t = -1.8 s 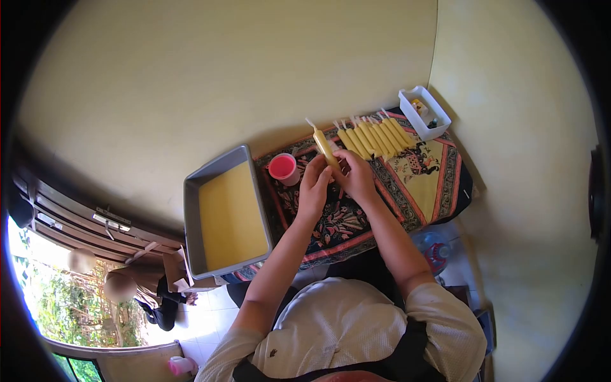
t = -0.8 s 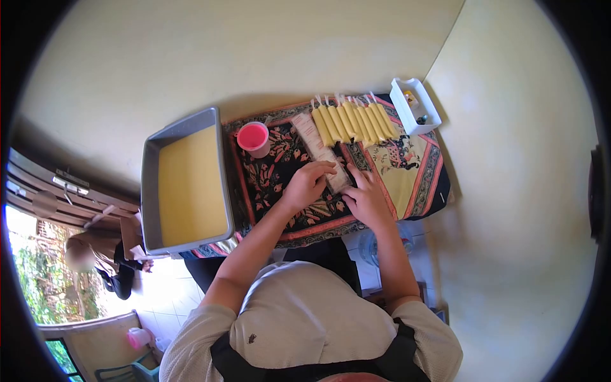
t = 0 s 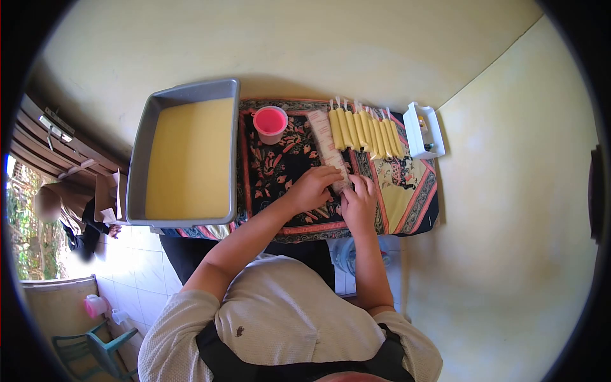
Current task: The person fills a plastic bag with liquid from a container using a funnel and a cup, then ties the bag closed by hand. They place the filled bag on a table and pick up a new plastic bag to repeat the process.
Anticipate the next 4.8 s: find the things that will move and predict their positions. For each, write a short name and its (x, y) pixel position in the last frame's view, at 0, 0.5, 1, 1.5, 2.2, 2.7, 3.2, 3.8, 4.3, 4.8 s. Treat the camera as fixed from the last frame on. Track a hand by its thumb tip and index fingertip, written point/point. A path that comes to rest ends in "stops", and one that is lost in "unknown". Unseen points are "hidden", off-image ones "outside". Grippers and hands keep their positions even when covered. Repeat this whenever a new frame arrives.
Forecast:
narrow clear plastic bag: hidden (334, 159) (347, 186) (373, 195) (181, 152) (122, 167) (146, 153) (151, 134) (156, 156) (154, 149)
pink funnel: (270, 121) (270, 121) (270, 121) (270, 121) (270, 121) (270, 121) (270, 121) (264, 119) (269, 119) (221, 89)
left hand: (325, 190)/(340, 176) (330, 194)/(340, 175) (343, 193)/(344, 181) (345, 216)/(351, 203) (141, 179)/(136, 164) (109, 165)/(101, 147) (134, 148)/(130, 135) (149, 133)/(151, 128) (153, 140)/(154, 136) (157, 143)/(155, 135)
right hand: (345, 195)/(345, 188) (348, 191)/(349, 189) (359, 182)/(362, 179) (403, 190)/(410, 183) (251, 118)/(255, 112) (173, 167)/(173, 138) (150, 149)/(152, 141) (259, 134)/(262, 125) (266, 140)/(271, 132) (206, 116)/(216, 103)

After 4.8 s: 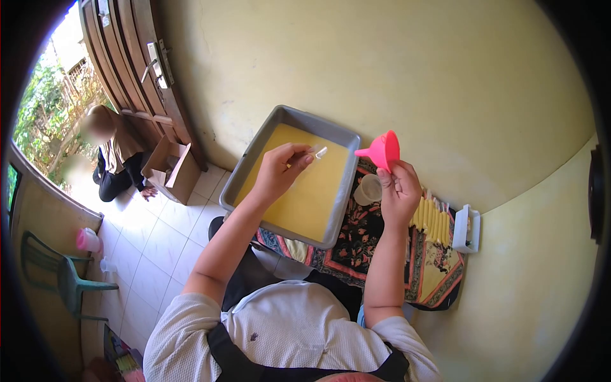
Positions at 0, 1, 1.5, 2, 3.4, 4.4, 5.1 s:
narrow clear plastic bag: (304, 161) (306, 163) (302, 183) (282, 169) (275, 173) (274, 177) (271, 184)
pink funnel: (384, 152) (348, 151) (318, 140) (278, 118) (277, 126) (288, 130) (284, 129)
clear plastic cup: (368, 190) (368, 190) (368, 190) (368, 190) (312, 153) (308, 96) (296, 105)
left hand: (310, 159)/(309, 151) (312, 167)/(308, 154) (310, 162)/(308, 153) (281, 142)/(289, 137) (272, 149)/(273, 141) (281, 152)/(283, 142) (281, 152)/(281, 141)
right hand: (378, 168)/(386, 163) (343, 170)/(353, 163) (316, 163)/(322, 150) (362, 186)/(392, 162) (310, 164)/(317, 133) (315, 116)/(309, 70) (307, 121)/(287, 85)

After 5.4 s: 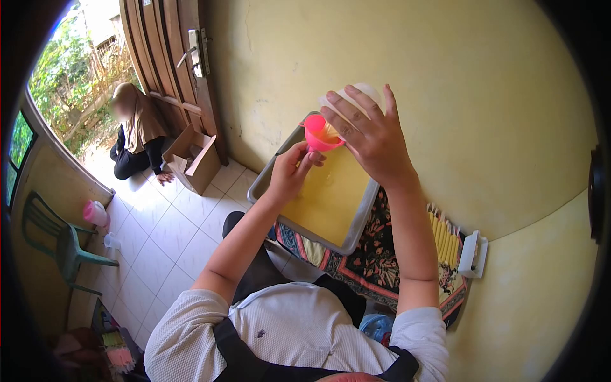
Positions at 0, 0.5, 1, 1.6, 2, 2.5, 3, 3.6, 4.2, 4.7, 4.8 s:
narrow clear plastic bag: (302, 184) (303, 181) (300, 183) (300, 182) (299, 182) (300, 182) (298, 180) (302, 178) (303, 179) (305, 170) (307, 170)
pink funnel: (323, 134) (318, 132) (316, 131) (315, 129) (313, 129) (312, 128) (314, 129) (315, 130) (343, 129) (409, 189) (412, 193)
clear plastic cup: (349, 107) (360, 118) (342, 181) (344, 177) (348, 169) (351, 166) (388, 162) (394, 205) (401, 212) stops
left hand: (314, 154)/(317, 147) (311, 153)/(315, 146) (310, 152)/(313, 146) (309, 150)/(313, 143) (307, 150)/(311, 144) (306, 150)/(310, 142) (305, 149)/(311, 147) (304, 150)/(310, 148) (310, 155)/(314, 147) (322, 146)/(323, 147) (327, 143)/(327, 147)
right hand: (340, 131)/(323, 111) (352, 130)/(369, 91) (340, 188)/(331, 163) (345, 183)/(333, 162) (350, 174)/(338, 158) (352, 175)/(340, 159) (383, 168)/(400, 155) (385, 209)/(409, 195) (337, 146)/(350, 143) (402, 203)/(410, 200) (406, 207)/(413, 203)

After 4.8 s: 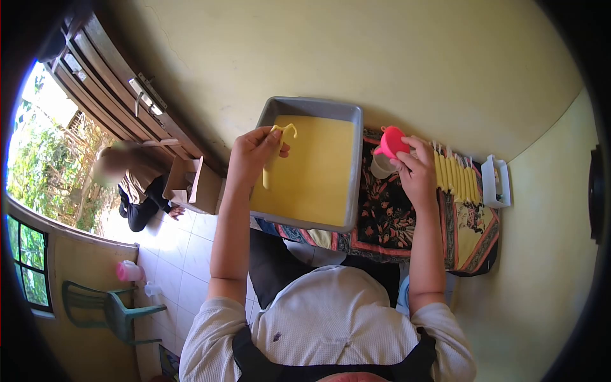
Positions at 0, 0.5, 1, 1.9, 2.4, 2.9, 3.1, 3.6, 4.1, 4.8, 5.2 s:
narrow clear plastic bag: (269, 164) (272, 163) (268, 164) (268, 159) (300, 157) (292, 151) (297, 158) (287, 158) (270, 170) (277, 182) (279, 182)
pink funnel: (393, 143) (393, 148) (386, 157) (392, 161) stops
left hand: (276, 130)/(281, 132) (286, 130)/(286, 139) (281, 131)/(282, 137) (278, 123)/(282, 133) (293, 119)/(306, 113) (269, 121)/(305, 123) (282, 128)/(305, 140) (287, 131)/(298, 148) (294, 146)/(287, 160) (301, 151)/(292, 168) (300, 160)/(291, 175)
right hand: (393, 160)/(399, 154) (395, 164)/(396, 157) (386, 164)/(391, 154) (354, 170)/(355, 164) (296, 138)/(298, 130) (287, 116)/(281, 124) (290, 112)/(282, 127) (296, 144)/(301, 117) (312, 162)/(309, 135) (321, 142)/(315, 141) (322, 144)/(315, 143)

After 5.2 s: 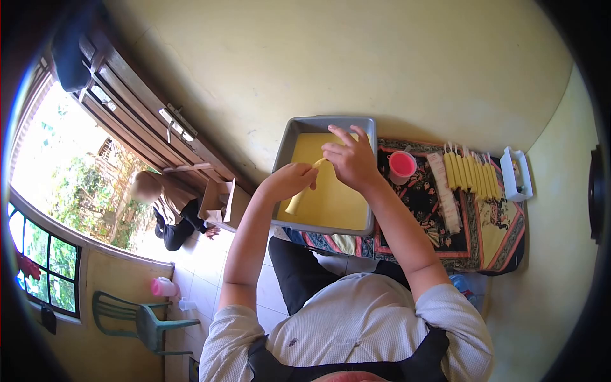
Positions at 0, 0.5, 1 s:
right hand: (335, 155)/(329, 155) (336, 156)/(332, 155) (321, 165)/(320, 162)

